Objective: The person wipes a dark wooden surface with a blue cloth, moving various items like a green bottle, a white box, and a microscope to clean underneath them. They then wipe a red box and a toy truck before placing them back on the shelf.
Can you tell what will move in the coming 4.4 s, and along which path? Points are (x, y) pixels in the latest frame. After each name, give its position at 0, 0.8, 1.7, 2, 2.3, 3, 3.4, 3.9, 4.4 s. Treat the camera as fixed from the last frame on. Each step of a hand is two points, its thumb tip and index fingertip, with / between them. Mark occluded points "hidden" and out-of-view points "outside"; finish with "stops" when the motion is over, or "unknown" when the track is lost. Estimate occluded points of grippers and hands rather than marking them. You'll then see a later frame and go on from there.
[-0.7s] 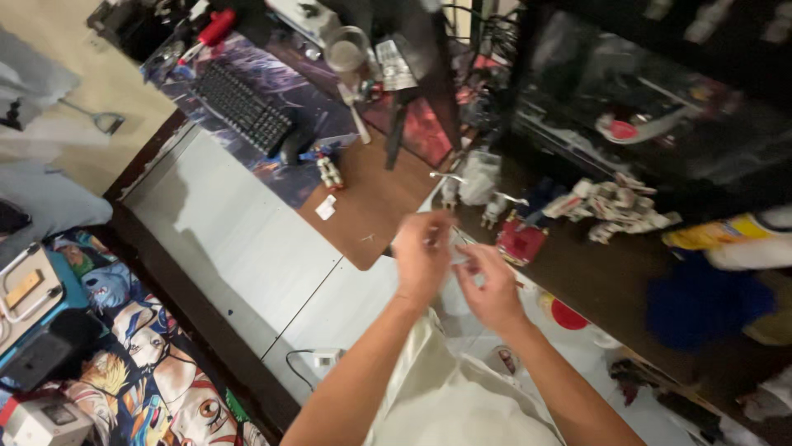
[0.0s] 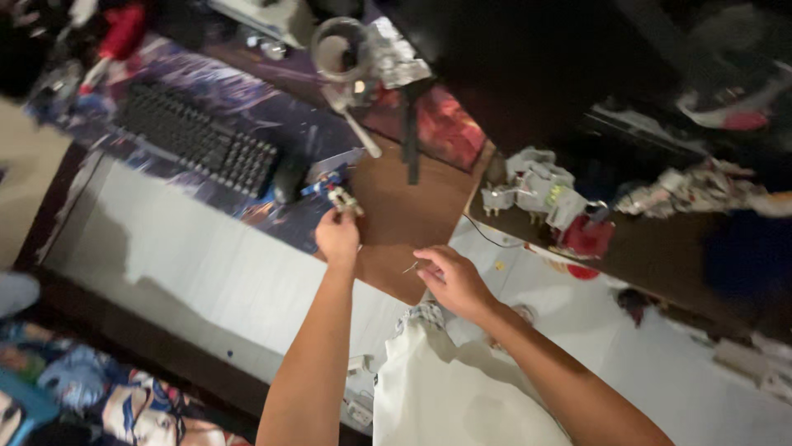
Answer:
small blue and white robot figure: (340, 198) (673, 296) (671, 231) (662, 221) (660, 218) (637, 210) stops
small white packet: (339, 247) (339, 247) (339, 247) (339, 247) (339, 247) (339, 247) (347, 249) (418, 234) (424, 222)
left hand: (349, 208)/(341, 209) (612, 308)/(610, 286) (625, 244)/(621, 219) (624, 232)/(611, 210) (629, 233)/(617, 209) (491, 280)/(488, 275) (356, 259)/(331, 249) (401, 238)/(407, 229) (373, 141)/(359, 149)
right hand: (422, 273)/(418, 255) (622, 306)/(628, 280) (640, 242)/(659, 209) (639, 235)/(646, 229) (643, 234)/(646, 228) (526, 304)/(522, 294) (433, 285)/(430, 273) (414, 238)/(415, 244) (427, 232)/(433, 224)

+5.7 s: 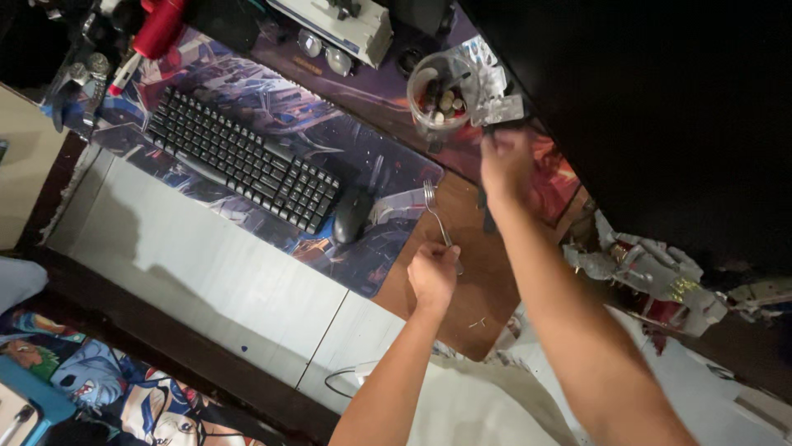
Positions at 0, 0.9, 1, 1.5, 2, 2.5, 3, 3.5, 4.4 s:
metal fork: (439, 223) (431, 224) (428, 224) (442, 242) stops
flat black strips: (486, 208) (479, 274) (479, 279) (502, 305) (515, 292) (511, 235) (512, 172) (522, 143) (522, 143)
silver pill blister pack: (500, 110) (500, 110) (500, 110) (500, 110) (500, 110) (500, 110) (484, 163) (464, 136) (427, 123)
left hand: (456, 248)/(446, 253) (474, 256)/(460, 259) (473, 257)/(461, 260) (466, 262)/(462, 248) (483, 274)/(466, 274) (473, 249)/(470, 246) (465, 192)/(468, 174) (457, 168)/(449, 159) (446, 248)/(441, 199)
right hand: (485, 134)/(500, 131) (474, 269)/(487, 256) (475, 273)/(480, 262) (478, 260)/(479, 264) (493, 250)/(477, 250) (520, 188)/(512, 187) (504, 192)/(523, 175) (474, 192)/(484, 168) (456, 273)/(460, 245)

